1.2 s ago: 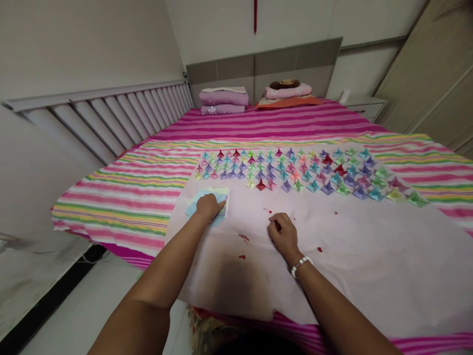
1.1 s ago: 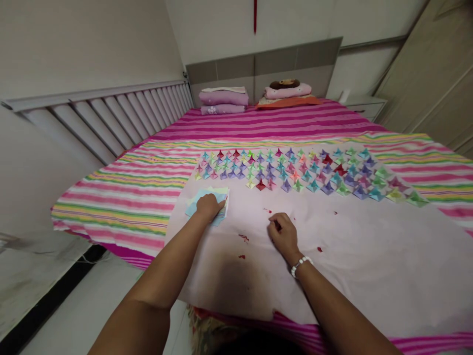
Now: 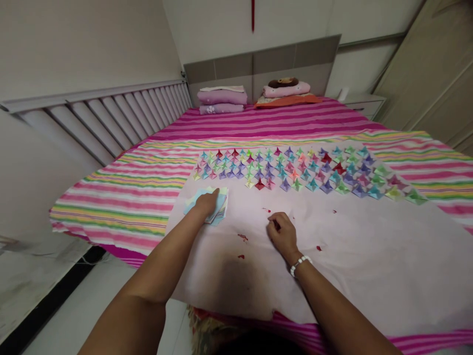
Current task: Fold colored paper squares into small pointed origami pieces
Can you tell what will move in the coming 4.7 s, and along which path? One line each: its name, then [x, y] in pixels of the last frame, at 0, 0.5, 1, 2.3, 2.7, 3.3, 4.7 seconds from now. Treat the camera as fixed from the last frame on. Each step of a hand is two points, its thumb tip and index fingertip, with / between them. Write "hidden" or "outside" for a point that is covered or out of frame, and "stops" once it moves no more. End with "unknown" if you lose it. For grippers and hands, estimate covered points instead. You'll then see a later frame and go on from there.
light blue paper square: [207, 205] [207, 205] [207, 205] [210, 206] [208, 205] [205, 203] [262, 237]
left hand: [217, 204]/[217, 194] [226, 200]/[214, 198] [226, 199]/[213, 199] [216, 205]/[217, 196] unknown
right hand: [272, 222]/[268, 221] [272, 222]/[268, 221] [272, 222]/[268, 221] [272, 223]/[268, 221] [272, 223]/[268, 221] [272, 222]/[268, 221] [280, 235]/[284, 236]

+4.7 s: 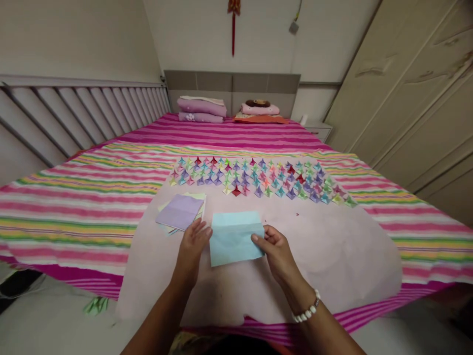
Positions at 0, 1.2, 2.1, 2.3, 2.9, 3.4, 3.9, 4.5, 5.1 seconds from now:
light blue paper square: [236, 238] [237, 242] [232, 232] [233, 229] [243, 234] [251, 238] [249, 242] [252, 252] [244, 242]
left hand: [210, 228]/[202, 219] [226, 223]/[229, 226] [236, 236]/[245, 236] [246, 242]/[249, 240] [245, 238]/[240, 245] [246, 246]/[243, 228] [245, 248]/[241, 230] [247, 245]/[245, 249] [240, 238]/[238, 247]
right hand: [253, 235]/[256, 237] [244, 250]/[249, 255] [248, 249]/[249, 253] [247, 244]/[250, 248] [244, 243]/[245, 236] [252, 233]/[249, 231] [254, 235]/[250, 232] [247, 237]/[251, 230] [244, 245]/[244, 237]

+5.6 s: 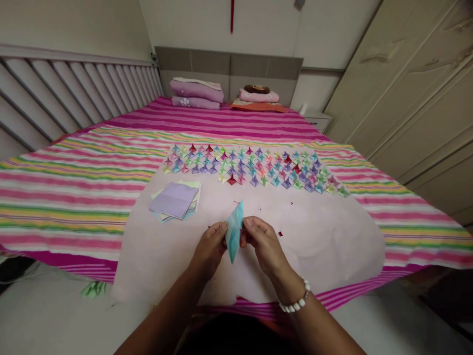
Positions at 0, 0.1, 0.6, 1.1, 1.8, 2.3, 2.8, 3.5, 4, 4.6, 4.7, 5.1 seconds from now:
light blue paper square: [235, 231] [236, 233] [239, 234] [242, 229] [237, 239] [236, 228] [236, 222] [235, 229] [235, 234] [241, 225] stops
left hand: [230, 221]/[232, 234] [232, 223]/[233, 236] [231, 225]/[230, 238] [236, 227]/[239, 224] [229, 241]/[234, 218] [232, 226]/[238, 224] [239, 235]/[240, 228] [235, 223]/[234, 230] [237, 225]/[236, 230] [236, 229]/[231, 218] [236, 232]/[226, 206] [235, 236]/[234, 219]
right hand: [244, 220]/[240, 230] [247, 217]/[244, 230] [239, 229]/[240, 228] [239, 232]/[238, 232] [245, 234]/[237, 227] [249, 224]/[242, 222] [243, 227]/[246, 231] [233, 242]/[237, 245] [246, 227]/[247, 237] [239, 235]/[241, 234] [240, 234]/[242, 234] [240, 235]/[243, 238]

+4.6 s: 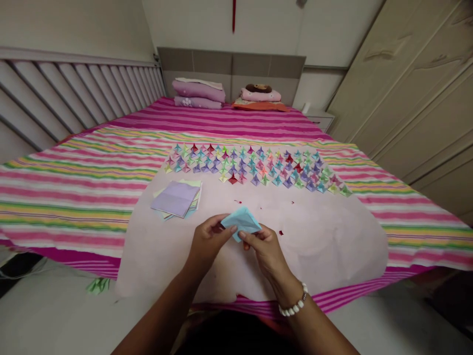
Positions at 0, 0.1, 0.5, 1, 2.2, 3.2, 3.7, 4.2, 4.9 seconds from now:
light blue paper square: [241, 223] [242, 222] [242, 223] [242, 226] [238, 223] [234, 221] [235, 231] [236, 227] [239, 233]
left hand: [236, 227]/[231, 216] [236, 229]/[227, 204] [235, 234]/[234, 217] [235, 236]/[233, 233] [237, 233]/[238, 227] [231, 222]/[231, 229] [241, 241]/[245, 245] [236, 229]/[237, 229] [225, 231]/[240, 232]
right hand: [239, 233]/[241, 232] [240, 232]/[242, 232] [240, 233]/[243, 236] [239, 238]/[241, 240] [245, 224]/[247, 230] [261, 223]/[246, 217] [243, 230]/[242, 233] [245, 228]/[248, 231] [252, 229]/[245, 221]

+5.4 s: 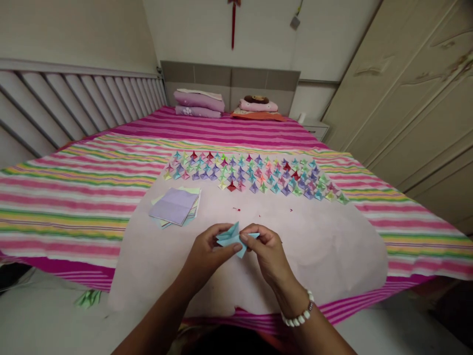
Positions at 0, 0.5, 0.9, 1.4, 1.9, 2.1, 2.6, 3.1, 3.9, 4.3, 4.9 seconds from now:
light blue paper square: [235, 239] [239, 243] [237, 243] [234, 245] [239, 234] [240, 237] [242, 239] [247, 235] [241, 234] [245, 237] [250, 236]
left hand: [239, 243]/[237, 231] [234, 241]/[240, 238] [237, 241]/[232, 225] [235, 234]/[234, 241] [240, 236]/[239, 235] [236, 236]/[238, 234] [235, 237]/[232, 234] [242, 240]/[240, 234] [240, 235]/[242, 227] [244, 235]/[246, 230] [242, 246]/[250, 233]
right hand: [241, 235]/[241, 235] [241, 234]/[241, 235] [237, 240]/[238, 236] [236, 238]/[238, 241] [243, 232]/[245, 235] [248, 228]/[244, 238] [247, 233]/[243, 237] [244, 235]/[242, 235] [251, 236]/[241, 230] [252, 235]/[244, 232] [253, 231]/[252, 228]

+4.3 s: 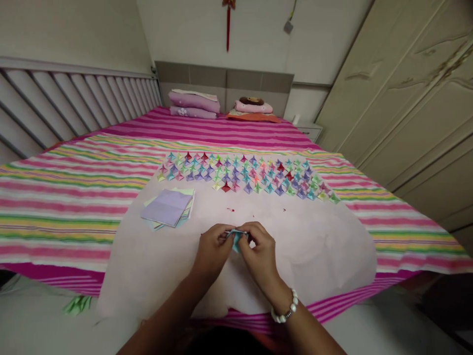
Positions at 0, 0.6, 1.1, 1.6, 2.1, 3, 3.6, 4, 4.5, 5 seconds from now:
light blue paper square: [236, 238] [241, 237] [235, 228] [233, 233] [230, 236] [242, 229] [240, 229] [241, 233] [239, 237] [238, 233]
left hand: [236, 236]/[238, 230] [233, 247]/[241, 234] [229, 237]/[229, 237] [241, 236]/[234, 234] [228, 218]/[223, 240] [236, 235]/[229, 221] [234, 234]/[229, 231] [237, 235]/[232, 229] [236, 237]/[237, 236] [240, 242]/[236, 241]
right hand: [244, 236]/[236, 233] [245, 231]/[244, 229] [240, 235]/[238, 233] [231, 244]/[237, 249] [229, 244]/[232, 255] [242, 237]/[246, 240] [239, 235]/[242, 218] [242, 235]/[242, 228] [243, 238]/[243, 234] [242, 238]/[244, 233]

